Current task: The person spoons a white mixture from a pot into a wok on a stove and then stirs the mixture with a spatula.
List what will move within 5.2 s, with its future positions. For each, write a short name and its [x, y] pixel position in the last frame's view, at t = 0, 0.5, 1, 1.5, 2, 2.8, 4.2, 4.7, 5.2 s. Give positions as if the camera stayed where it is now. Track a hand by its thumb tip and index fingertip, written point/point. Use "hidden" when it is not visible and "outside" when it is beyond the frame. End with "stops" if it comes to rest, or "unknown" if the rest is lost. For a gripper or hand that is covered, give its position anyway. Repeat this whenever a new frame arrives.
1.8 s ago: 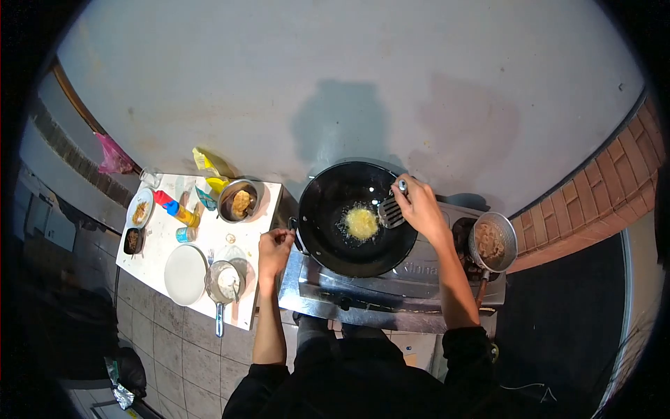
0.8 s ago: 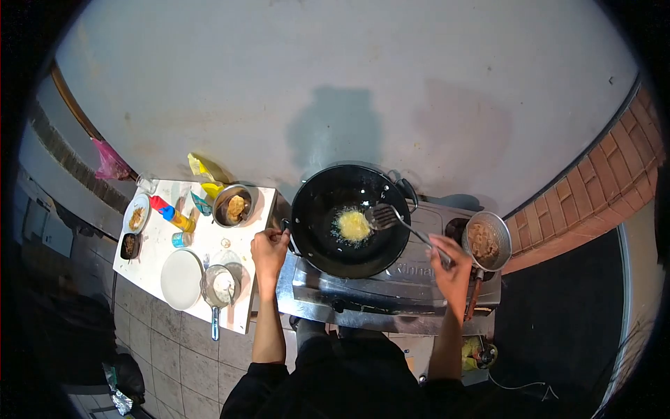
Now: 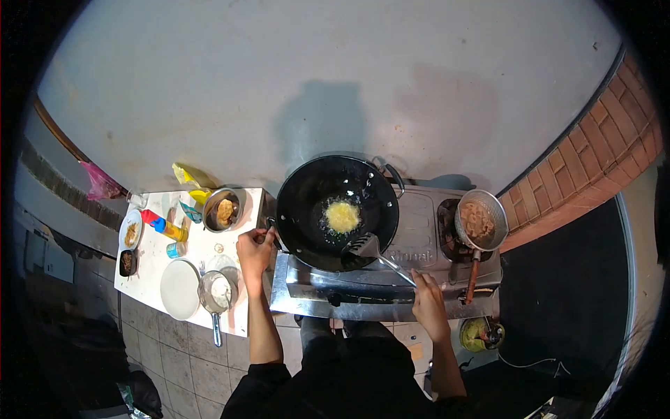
slotted metal spatula: [383, 259] [397, 244] stops
steel saucepan of white batter: [215, 291] [215, 291] [215, 291] [215, 291] [215, 291] [223, 289] [252, 251] [279, 239] [301, 236]
metal spoon: [226, 300] [226, 300] [226, 300] [226, 300] [227, 298] [229, 296] [249, 274] [275, 256] [320, 243]
left hand: [272, 231]/[265, 234] [267, 228]/[262, 234] [260, 230]/[263, 238] [258, 241]/[261, 253] [235, 297]/[238, 305] [226, 317]/[230, 323] [235, 308]/[233, 312] [265, 304]/[260, 307] [292, 302]/[284, 309]
right hand: [420, 295]/[415, 271] [424, 274]/[422, 259] [425, 262]/[424, 249] [424, 264]/[431, 244] [391, 260]/[387, 233] [231, 296]/[238, 307] [282, 297]/[277, 284] [305, 278]/[302, 267] [354, 267]/[349, 256]

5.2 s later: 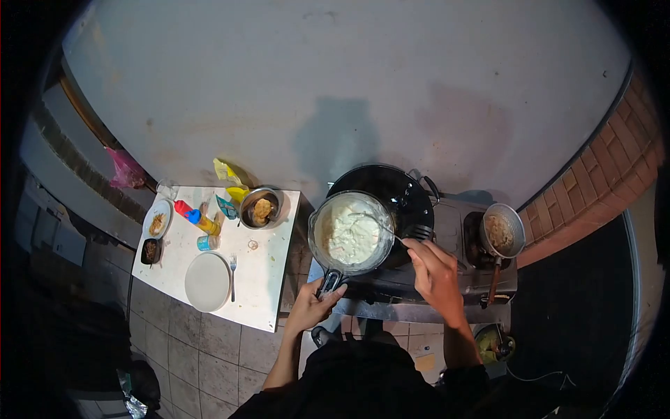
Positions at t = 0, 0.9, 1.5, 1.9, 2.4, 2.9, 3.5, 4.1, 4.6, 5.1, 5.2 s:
steel saucepan of white batter: [352, 233] [366, 236] [372, 237] [370, 243] [366, 245] [380, 232] [383, 223] [394, 222] [384, 220] [391, 221] [400, 225]
metal spoon: [387, 230] [400, 260] [417, 250] [420, 262] [413, 262] [422, 257] [426, 237] [429, 224] [418, 228] [414, 239] [415, 241]
left hand: [343, 290]/[334, 296] [370, 291]/[361, 298] [376, 292]/[368, 302] [374, 300]/[364, 311] [370, 303]/[358, 313] [378, 291]/[367, 299] [384, 279]/[376, 286] [396, 276]/[388, 286] [384, 278]/[375, 288] [373, 277]/[359, 287] [378, 280]/[362, 289]
right hand: [412, 254]/[409, 243] [418, 264]/[409, 266] [440, 260]/[433, 253] [438, 273]/[436, 264] [428, 281]/[429, 269] [436, 259]/[427, 261] [438, 256]/[436, 243] [441, 253]/[440, 236] [433, 265]/[430, 245] [428, 290]/[424, 259] [424, 287]/[421, 258]

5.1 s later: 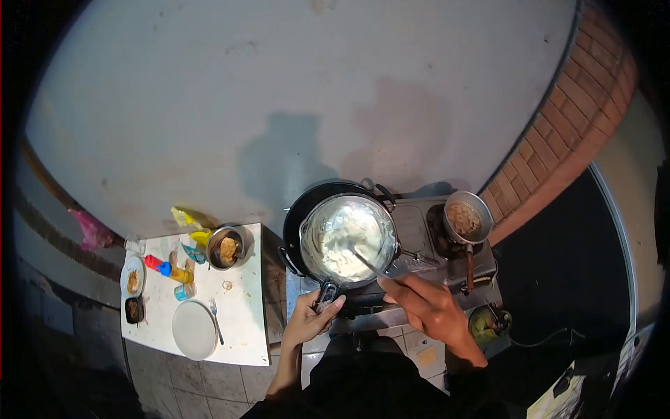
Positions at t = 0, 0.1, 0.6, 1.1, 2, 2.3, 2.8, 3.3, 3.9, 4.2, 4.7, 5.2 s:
steel saucepan of white batter: [349, 240] [358, 242] [378, 232] [385, 230] [302, 247] [273, 265] [248, 284] [223, 309] [232, 319] [245, 320] [245, 309] [241, 301]
metal spoon: [366, 263] [367, 263] [412, 282] [407, 270] [320, 252] [302, 251] [268, 266] [260, 308] [254, 331] [264, 329] [262, 320] [256, 313]
left hand: [342, 299]/[331, 312] [347, 302]/[334, 313] [364, 293]/[349, 304] [373, 289]/[357, 298] [300, 309]/[295, 320] [280, 325]/[277, 336] [266, 339]/[269, 346] [249, 346]/[254, 359] [257, 349]/[260, 355] [268, 347]/[270, 351] [266, 336]/[269, 342] [259, 323]/[260, 330]
right hand: [396, 303]/[383, 278] [391, 302]/[378, 278] [437, 307]/[439, 296] [425, 297]/[428, 283] [336, 280]/[323, 263] [316, 282]/[298, 268] [282, 291]/[270, 284] [251, 324]/[248, 304] outside outside outside [301, 402]/[271, 385]

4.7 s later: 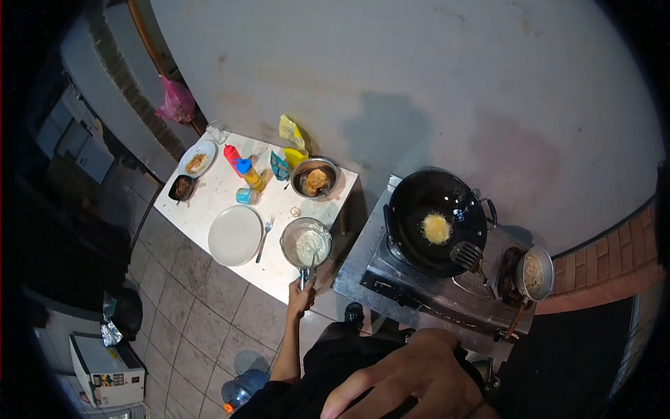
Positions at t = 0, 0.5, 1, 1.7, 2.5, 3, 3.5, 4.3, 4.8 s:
slotted metal spatula: [479, 268] [479, 268] [479, 268] [479, 268] [478, 243] [480, 218] [482, 223] [476, 226] [478, 230]
steel saucepan of white batter: [306, 243] [304, 234] [295, 229] stops
metal spoon: [313, 262] [308, 252] [297, 244] [300, 244] stops
left hand: [315, 279]/[313, 285] [311, 262]/[308, 270] [298, 257]/[292, 265] [373, 215]/[369, 214] [387, 213]/[379, 209] [388, 213]/[379, 215] [390, 213]/[381, 210] [388, 214]/[379, 211] [389, 215]/[375, 223]
right hand: outside/[334, 403] [393, 366]/[407, 336] [496, 273]/[495, 273] [485, 298]/[494, 284] [492, 280]/[497, 282] [491, 240]/[496, 243] [492, 222]/[496, 226] [486, 208]/[490, 212] [487, 215]/[492, 220]

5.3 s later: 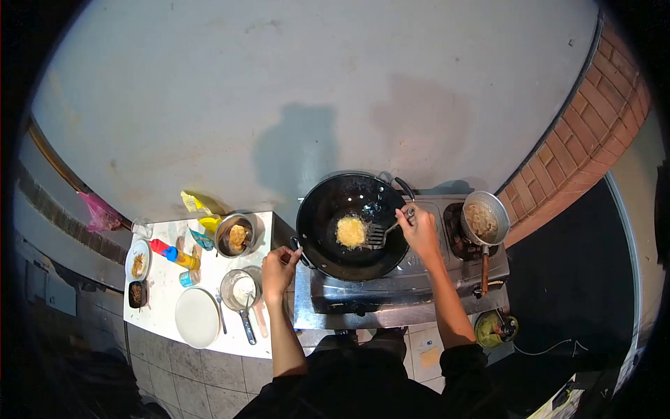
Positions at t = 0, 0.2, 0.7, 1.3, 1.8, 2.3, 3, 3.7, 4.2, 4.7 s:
slotted metal spatula: [387, 230] [388, 231] [381, 234] [375, 233] [384, 232] [368, 223] [346, 210] [377, 228] stops
left hand: [299, 250]/[292, 260] [301, 251]/[294, 260] [301, 254]/[293, 262] [300, 258]/[291, 266] [298, 258]/[289, 267] [285, 257]/[280, 269] [277, 261]/[275, 273] [296, 251]/[292, 260] stops
right hand: [399, 210]/[405, 214] [398, 212]/[405, 217] [395, 211]/[401, 216] [393, 216]/[396, 220] [398, 211]/[404, 215] [301, 185]/[306, 183] [338, 173]/[350, 174] [391, 209]/[398, 215] [394, 214]/[397, 221] [394, 217]/[395, 223]

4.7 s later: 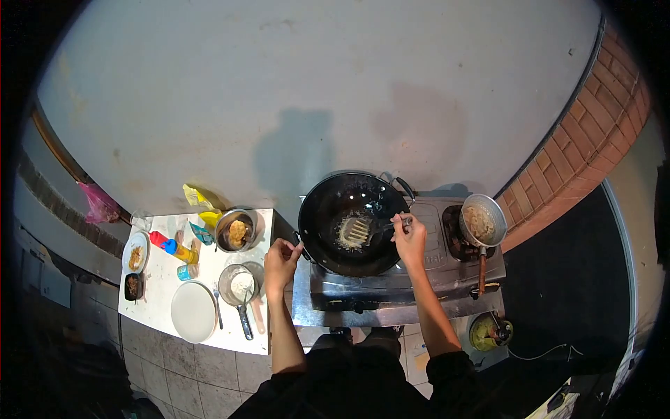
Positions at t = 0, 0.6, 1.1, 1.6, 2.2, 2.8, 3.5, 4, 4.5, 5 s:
right hand: [395, 215]/[396, 221] [394, 222]/[395, 228] [396, 225]/[398, 229] [392, 227]/[393, 229] [406, 225]/[403, 229] [393, 228]/[393, 233] [394, 237]/[393, 240] [397, 224]/[396, 226] [402, 216]/[398, 219] [389, 222]/[392, 231]

